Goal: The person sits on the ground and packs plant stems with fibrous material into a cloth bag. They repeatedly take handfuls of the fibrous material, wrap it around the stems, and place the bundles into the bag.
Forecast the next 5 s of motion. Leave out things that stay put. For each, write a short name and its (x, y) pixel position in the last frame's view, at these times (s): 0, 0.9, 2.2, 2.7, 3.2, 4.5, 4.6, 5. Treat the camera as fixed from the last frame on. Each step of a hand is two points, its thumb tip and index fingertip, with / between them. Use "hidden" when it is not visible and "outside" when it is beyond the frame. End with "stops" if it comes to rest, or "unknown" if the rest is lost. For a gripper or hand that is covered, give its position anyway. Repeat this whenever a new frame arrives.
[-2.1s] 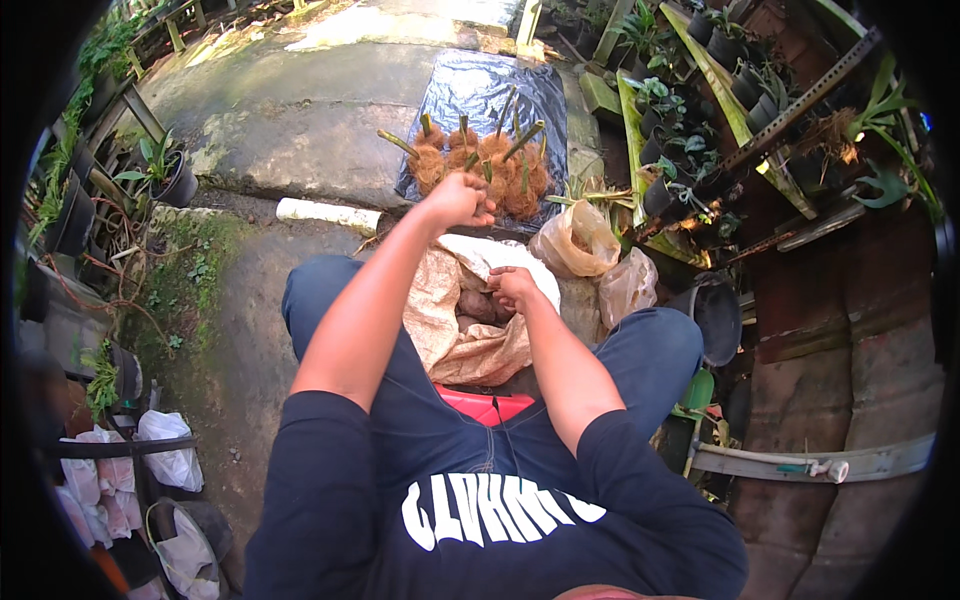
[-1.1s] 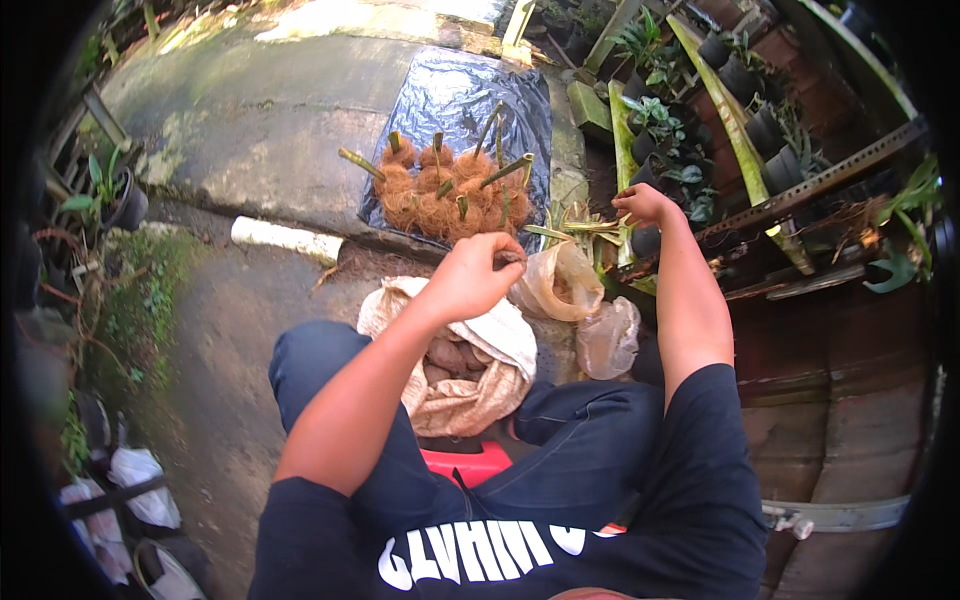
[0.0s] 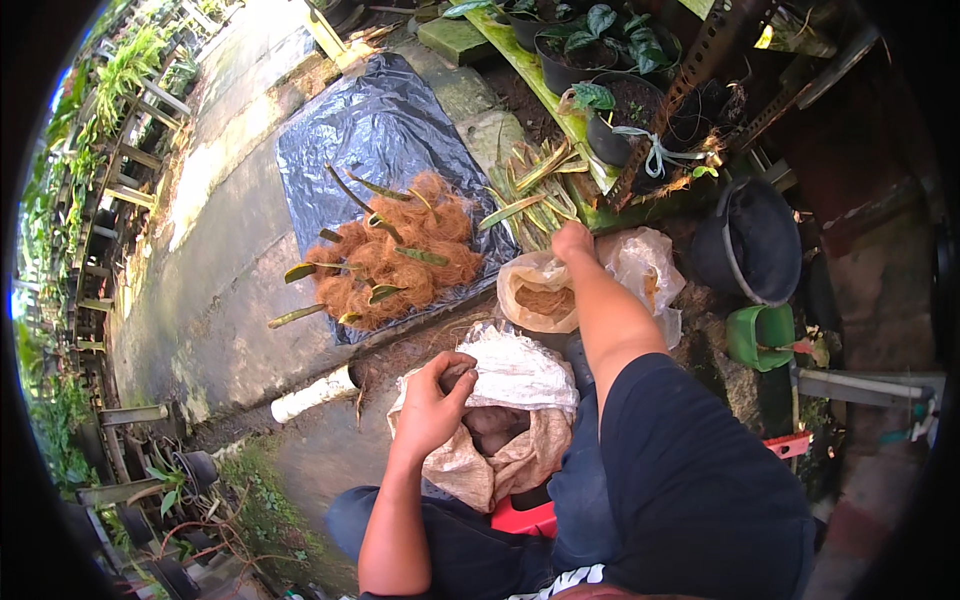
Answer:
green stem cutting: hidden (505, 206) (308, 348) (315, 355) (313, 352) (322, 388) (320, 384) (238, 364)
left hand: (473, 375)/(470, 366) (455, 376)/(459, 371) (292, 403)/(320, 374) (289, 404)/(301, 375) (266, 405)/(297, 377) (328, 435)/(366, 426) (331, 428)/(368, 422) (268, 397)/(289, 379)
right hand: (551, 234)/(556, 229) (520, 171)/(528, 173) (307, 282)/(312, 280) (294, 381)/(309, 366) (294, 390)/(297, 371) (295, 381)/(317, 393) (290, 379)/(314, 391) (291, 383)/(297, 356)

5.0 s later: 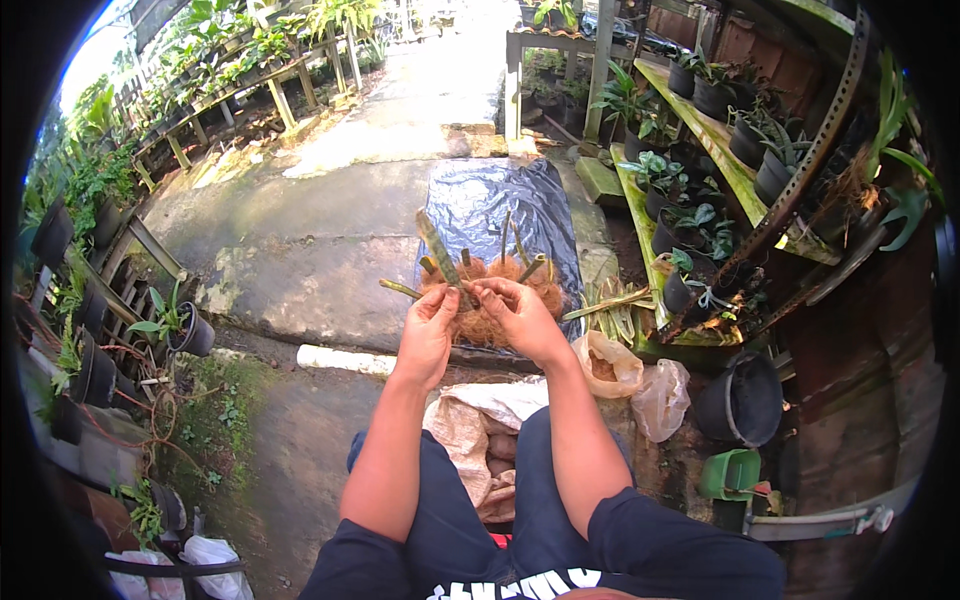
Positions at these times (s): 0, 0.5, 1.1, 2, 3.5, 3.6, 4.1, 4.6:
green stem cutting: (442, 258) (443, 261) (429, 271) (419, 280) (433, 252) (432, 249) (454, 250) (427, 252)
left hand: (454, 289)/(474, 290) (438, 283)/(458, 287) (434, 290)/(455, 292) (415, 280)/(450, 285) (443, 289)/(464, 288) (444, 287)/(463, 287) (456, 291)/(476, 286) (441, 288)/(452, 288)
right hand: (480, 292)/(471, 287) (452, 307)/(449, 315) (445, 306)/(441, 327) (446, 302)/(423, 329) (451, 299)/(443, 315) (451, 297)/(443, 315) (454, 301)/(450, 313) (455, 306)/(471, 334)

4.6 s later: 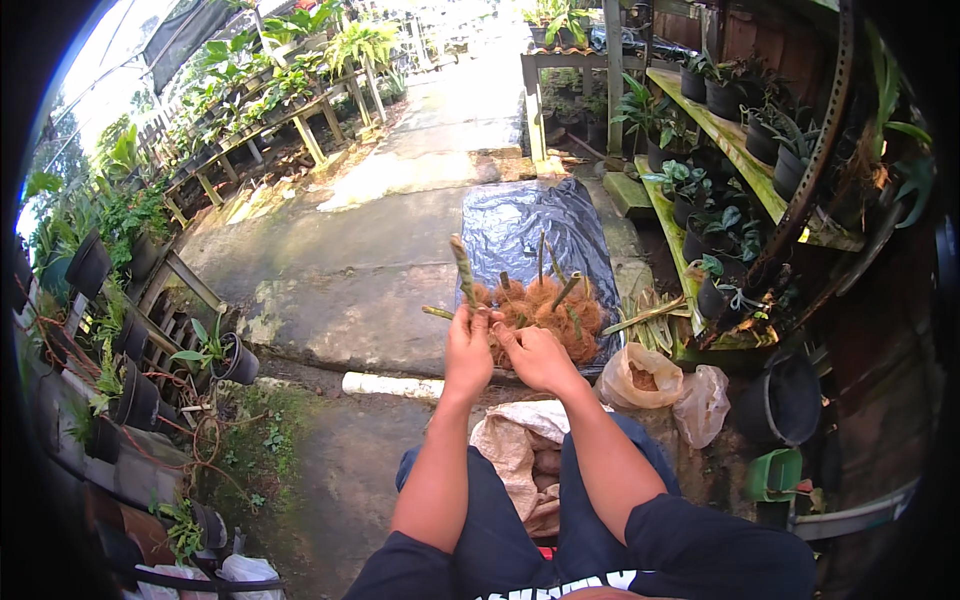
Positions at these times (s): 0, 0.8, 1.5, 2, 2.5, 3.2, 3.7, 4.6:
green stem cutting: (466, 277) (514, 309) (522, 306) (532, 304) (526, 300) (546, 306) (548, 294) (479, 334)
left hand: (482, 310)/(492, 310) (517, 330)/(505, 357) (524, 331)/(511, 345) (525, 319)/(513, 328) (487, 308)/(490, 342) (538, 328)/(530, 333) (531, 327)/(530, 348) (427, 305)/(462, 321)
right hand: (496, 327)/(513, 353) (513, 315)/(520, 307) (518, 307)/(519, 311) (531, 297)/(533, 305) (521, 302)/(519, 307) (555, 287)/(547, 290) (551, 286)/(539, 287) (495, 325)/(491, 327)

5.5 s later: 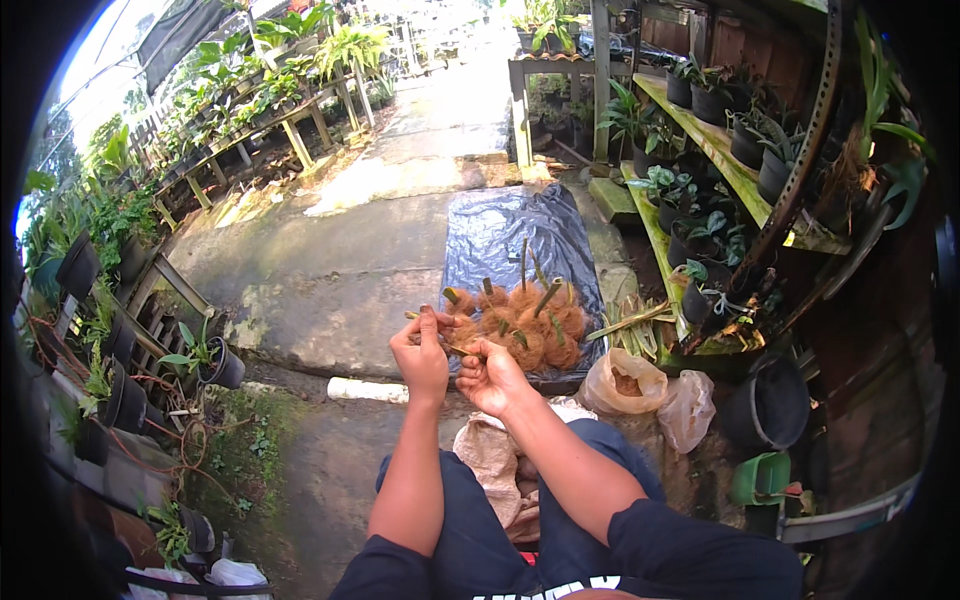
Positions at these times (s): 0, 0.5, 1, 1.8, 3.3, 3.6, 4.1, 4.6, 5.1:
green stem cutting: (454, 345) (482, 337) (492, 324) hidden (517, 301) (520, 284) (590, 253) (569, 314) (553, 331)
left hand: (426, 306)/(450, 322) (457, 307)/(468, 303) (469, 314)/(488, 316) (500, 332)/(508, 307) (511, 347)/(484, 297) (507, 349)/(479, 297) (529, 409)/(519, 384) (545, 468)/(543, 454) (528, 469)/(522, 458)
right hand: (469, 341)/(471, 347) (489, 319)/(488, 328) (498, 314)/(485, 318) (478, 322)/(456, 323) (505, 304)/(492, 309) (507, 299)/(496, 312) (593, 266)/(566, 301) (579, 353)/(580, 348) (568, 358)/(573, 347)

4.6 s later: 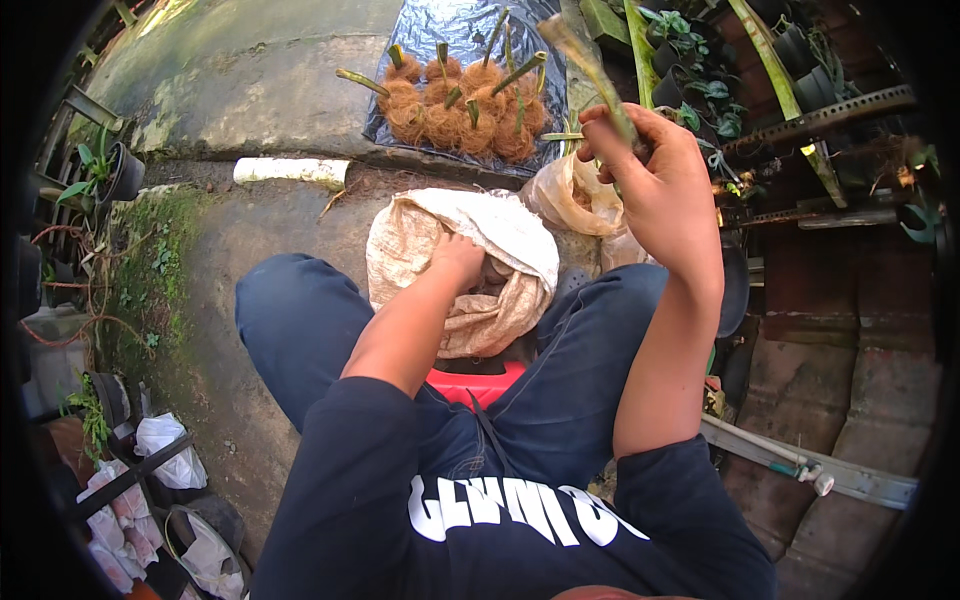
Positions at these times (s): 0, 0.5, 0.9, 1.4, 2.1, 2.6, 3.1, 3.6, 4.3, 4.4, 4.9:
green stem cutting: (591, 75) (562, 88) (554, 81) (594, 69) (519, 55) (557, 52) (584, 57) (581, 38) (544, 43) (542, 45) (541, 68)
brown soil clump: hidden hidden (468, 272) (468, 235) (481, 96) (490, 108) (489, 109) (499, 84) (492, 114) (486, 110) (486, 101)
left hand: (474, 276)/(473, 259) (452, 275)/(447, 261) (466, 292)/(456, 254) (499, 235)/(464, 220) (473, 58)/(492, 96) (474, 71)/(493, 101) (433, 59)/(475, 107) (515, 75)/(470, 112) (535, 120)/(476, 81) (526, 109)/(478, 81) (501, 103)/(489, 90)
right hand: (593, 127)/(588, 124) (577, 128)/(579, 120) (570, 119)/(578, 100) (587, 83)/(575, 97) (485, 89)/(478, 88) (508, 71)/(490, 87) (531, 61)/(495, 62) (557, 48)/(546, 75) (503, 55)/(464, 98) (504, 57)/(468, 107) (497, 129)/(473, 143)

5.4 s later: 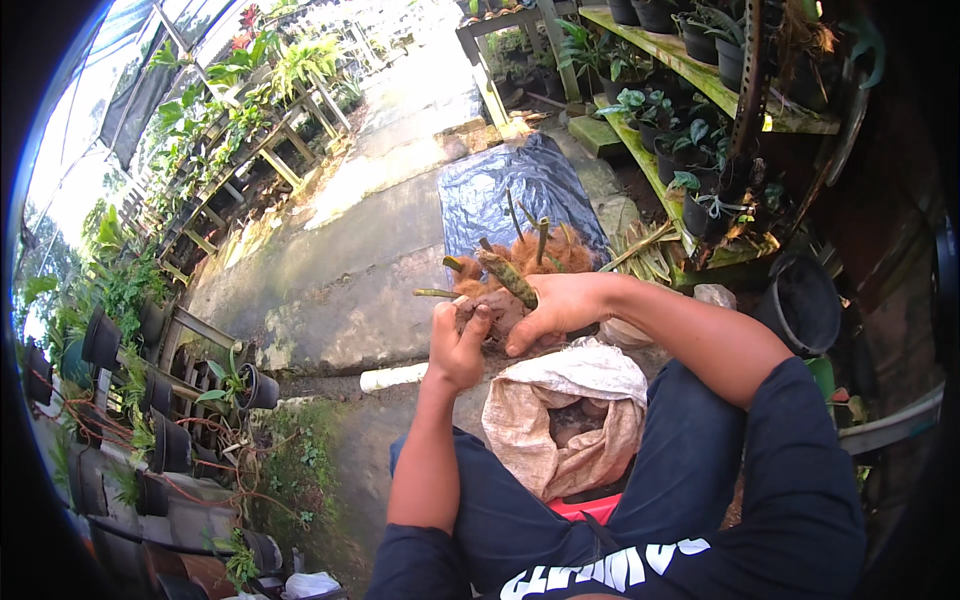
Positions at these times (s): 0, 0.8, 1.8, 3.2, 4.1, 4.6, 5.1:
green stem cutting: (509, 279) (517, 291) (562, 333) (537, 355) (519, 240) (508, 237) (510, 242)
brown soil clump: (492, 313) (481, 310) (536, 332) (434, 275) (482, 281) (496, 277) (492, 275)
brown soil lump: hidden (535, 342) (603, 343) (574, 365) hidden hidden hidden
left hand: (486, 304)/(495, 304) (501, 314)/(498, 312) (552, 357)/(544, 324) (451, 268)/(461, 274) (466, 266)/(495, 266) (497, 270)/(504, 286) (479, 270)/(497, 275)
right hand: (508, 348)/(509, 342) (495, 326)/(497, 331) (584, 353)/(590, 346) (550, 375)/(562, 363) (513, 266)/(515, 279) (506, 264)/(507, 263) (501, 259)/(514, 248)

